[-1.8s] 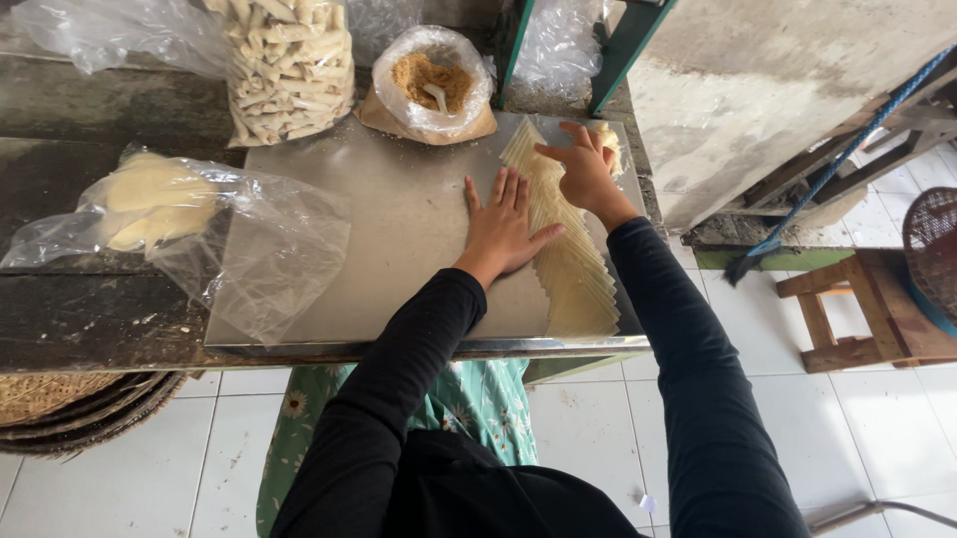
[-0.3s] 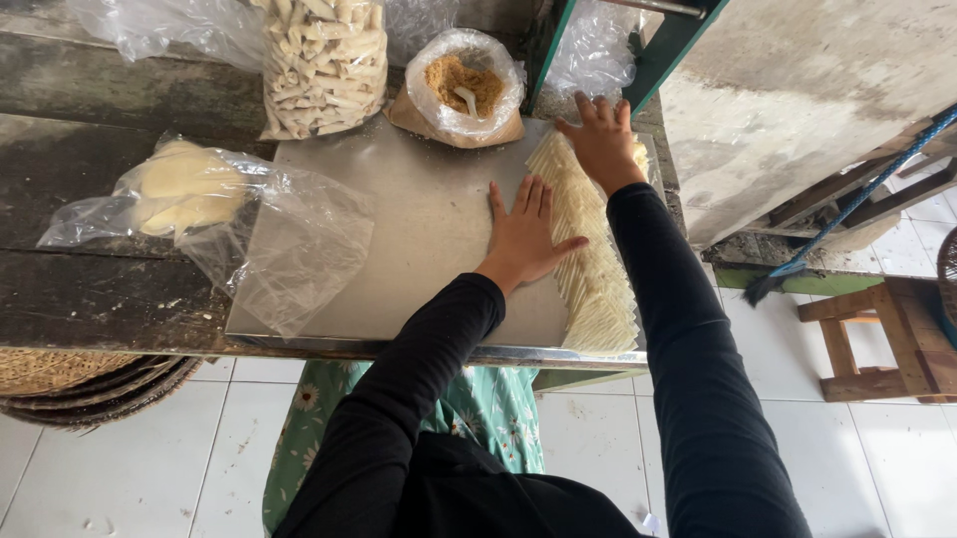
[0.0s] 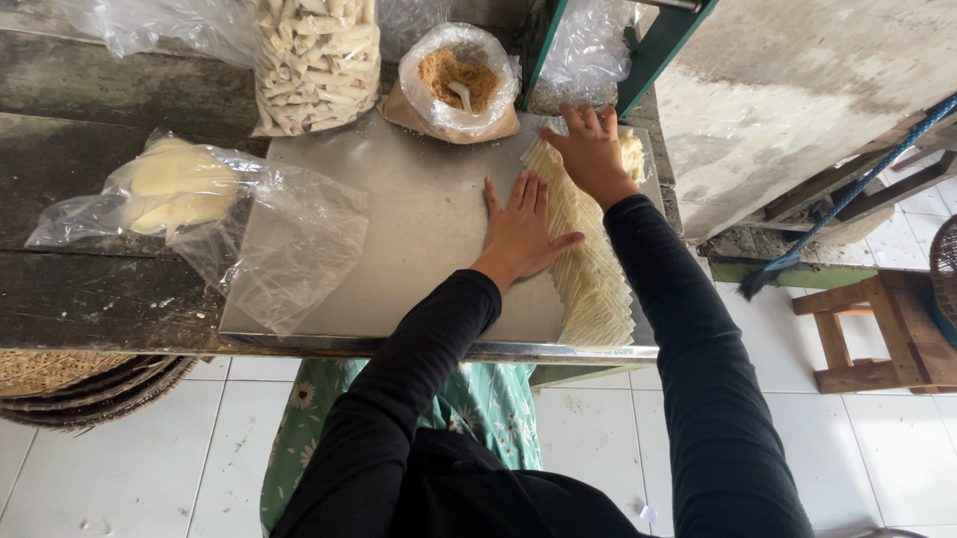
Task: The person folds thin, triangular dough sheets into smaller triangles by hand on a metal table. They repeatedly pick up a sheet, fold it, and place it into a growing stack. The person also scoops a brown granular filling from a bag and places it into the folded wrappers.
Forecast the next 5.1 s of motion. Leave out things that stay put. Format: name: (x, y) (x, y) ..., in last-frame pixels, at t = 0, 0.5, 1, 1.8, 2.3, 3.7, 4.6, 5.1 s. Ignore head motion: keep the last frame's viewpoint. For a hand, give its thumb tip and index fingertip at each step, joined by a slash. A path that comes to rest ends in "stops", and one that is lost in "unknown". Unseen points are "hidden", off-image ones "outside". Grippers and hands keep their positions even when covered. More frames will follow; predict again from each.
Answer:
triangular dough sheet: hidden hidden hidden hidden (598, 332) (613, 294) (493, 183) (446, 224)
left hand: (583, 236)/(540, 179) (582, 236)/(540, 181) (582, 238)/(539, 181) (578, 228)/(552, 171) (569, 357)/(567, 349) (602, 280)/(597, 277) (463, 158)/(470, 163) (421, 233)/(412, 221)
right hand: (570, 143)/(544, 128) (576, 162)/(549, 144) (588, 159)/(564, 135) (662, 252)/(608, 216) (647, 349)/(587, 334) (643, 296)/(642, 287) (522, 181)/(514, 167) (491, 210)/(474, 190)

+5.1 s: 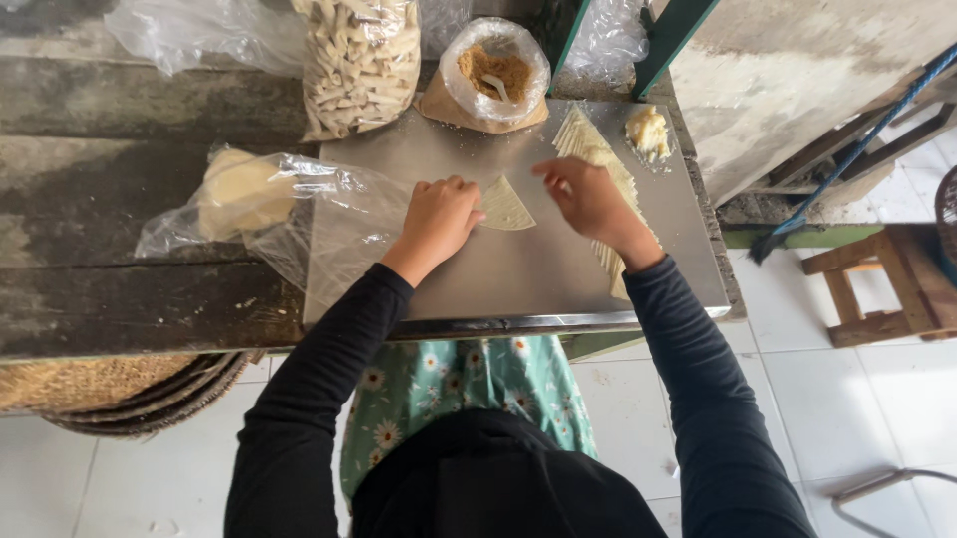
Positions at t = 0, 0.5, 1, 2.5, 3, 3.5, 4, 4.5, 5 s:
small white plastic spoon: (495, 85) (495, 85) (496, 78) (528, 129) (521, 195) (515, 213) (520, 79) (471, 71) (471, 71)
left hand: (482, 218)/(473, 208) (485, 201)/(472, 201) (484, 211)/(466, 207) (478, 206)/(466, 190) (474, 205)/(468, 186) (473, 205)/(468, 186) (476, 199)/(472, 184) (484, 206)/(484, 201) (488, 209)/(486, 206)
right hand: (553, 187)/(536, 170) (567, 222)/(539, 213) (507, 101)/(504, 75) (574, 117)/(563, 118) (552, 194)/(544, 191) (542, 234)/(531, 224) (545, 111)/(538, 90) (528, 198)/(538, 184) (517, 207)/(525, 193)

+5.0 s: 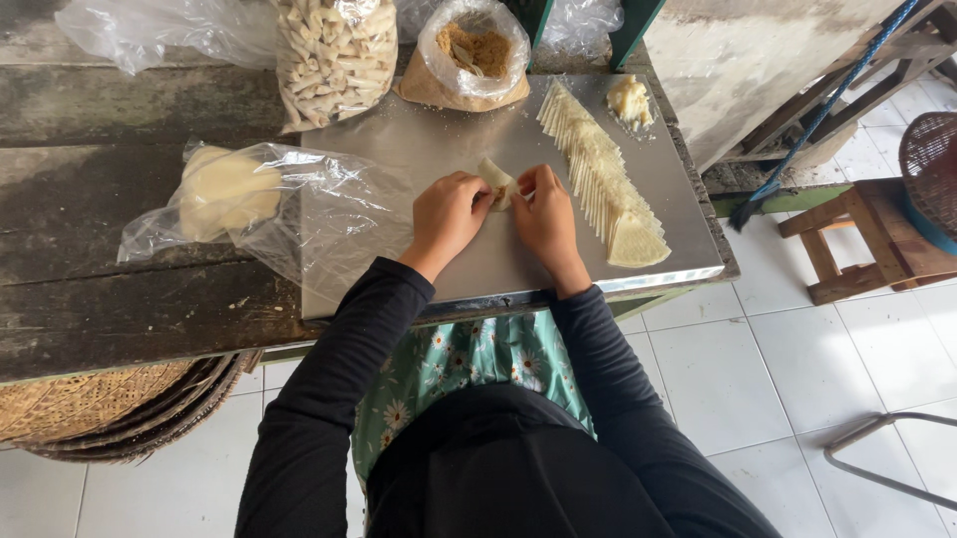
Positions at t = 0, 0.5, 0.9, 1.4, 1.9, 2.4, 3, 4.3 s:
triangular dough sheet: (498, 185) (494, 179) (495, 181) (491, 191) (491, 183) (488, 184) (494, 184) (405, 109)
left hand: (488, 197)/(486, 194) (497, 209)/(486, 198) (489, 195)/(481, 197) (483, 184)/(479, 176) (488, 187)/(475, 189) (488, 184)/(482, 187) (493, 193)/(486, 189) (406, 110)/(398, 119)
right hand: (515, 194)/(523, 181) (505, 198)/(501, 183) (499, 210)/(496, 194) (498, 192)/(504, 183) (497, 182)/(500, 179) (497, 188)/(502, 182) (498, 188)/(504, 180) (613, 225)/(614, 214)

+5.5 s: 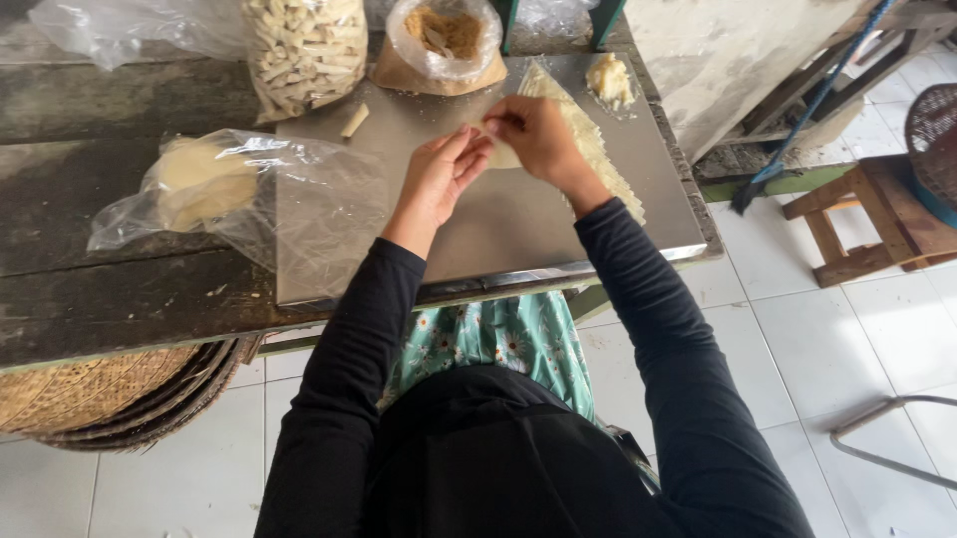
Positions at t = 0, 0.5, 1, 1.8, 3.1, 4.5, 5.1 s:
small white plastic spoon: (437, 39) (437, 39) (437, 39) (430, 33) (455, 29) (436, 158) (446, 46)
triangular dough sheet: (495, 146) (443, 136) (432, 110) (426, 152) (428, 152) stops
triangular dough sheet: (504, 151) (458, 144) (486, 72) (491, 144) stops
left hand: (464, 133)/(475, 136) (439, 127)/(439, 123) (423, 104)/(426, 103) (407, 159)/(398, 148) (408, 147)/(393, 138) (399, 159)/(392, 143) (409, 153)/(410, 150)
right hand: (490, 124)/(490, 118) (447, 124)/(443, 120) (507, 64)/(505, 59) (437, 46)/(460, 48) (475, 6)/(481, 17) (476, 164)/(463, 154) (468, 62)/(455, 36)

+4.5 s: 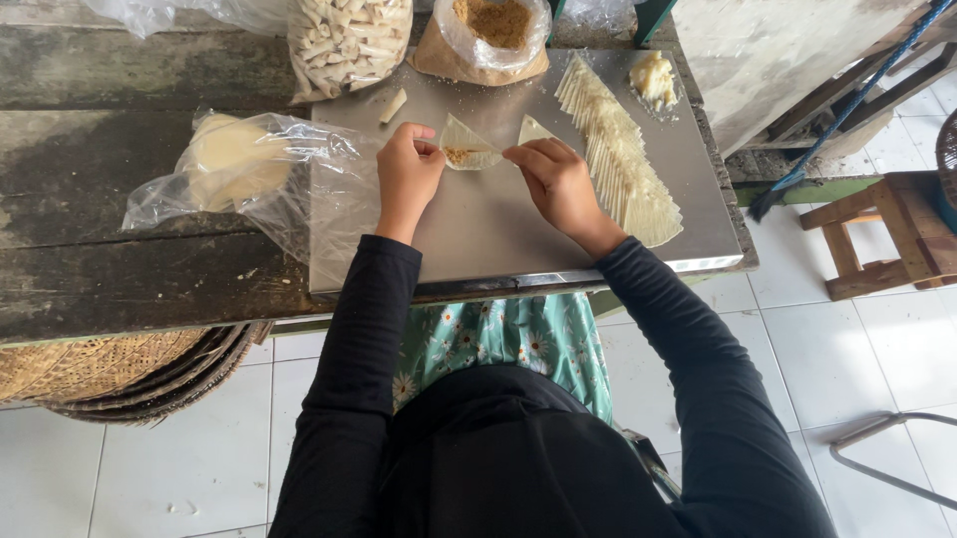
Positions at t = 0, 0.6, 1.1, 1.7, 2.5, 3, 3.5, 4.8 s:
small white plastic spoon: (481, 155) (500, 37) stops
left hand: (436, 152)/(429, 135) (447, 147)/(448, 143) (457, 152)/(451, 153) (456, 159)/(452, 154) (450, 144)/(447, 145) (456, 148)/(444, 150) (449, 141)/(441, 142) (442, 129)/(432, 130)
right hand: (522, 163)/(510, 152) (522, 56)/(513, 28) (493, 164)/(503, 156) (468, 159)/(459, 142) (462, 152)/(461, 146) (457, 149)/(462, 141) (456, 143)/(467, 134) (472, 147)/(456, 139)

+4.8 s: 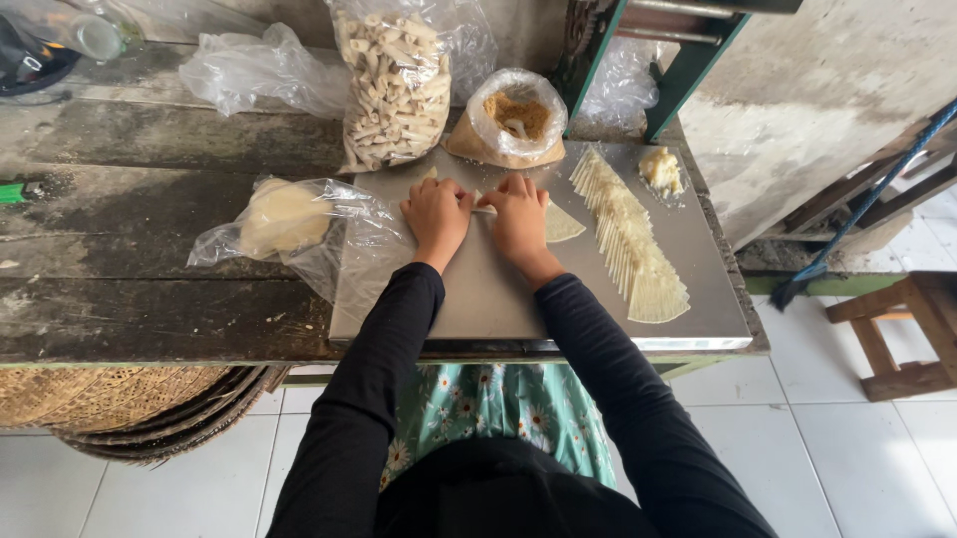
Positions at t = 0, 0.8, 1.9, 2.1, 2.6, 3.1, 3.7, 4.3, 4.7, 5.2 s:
small white plastic spoon: (514, 127) (514, 127) (514, 127) (519, 119) (529, 110) (557, 149) (538, 223) (548, 232) (540, 112) (517, 122)
triangular dough sheet: (478, 205) (478, 194) (426, 178) stops
triangular dough sheet: (561, 223) (561, 223) (533, 218) (531, 218) (528, 217) (525, 219) stops
left hand: (469, 196)/(460, 196) (469, 204)/(471, 195) (507, 215)/(488, 212) (507, 219)/(494, 217) (503, 219)/(499, 211) (497, 221)/(496, 205) (495, 226)/(494, 206) (499, 224)/(495, 208) (505, 213)/(502, 213) (512, 231)/(504, 218)
right hand: (495, 213)/(481, 205) (494, 205)/(479, 190) (533, 165)/(541, 144) (528, 140)/(525, 118) (558, 88)/(552, 92) (605, 144)/(592, 146) (568, 229)/(558, 225) (584, 249)/(570, 239) (562, 141)/(560, 124) (535, 227)/(549, 218)

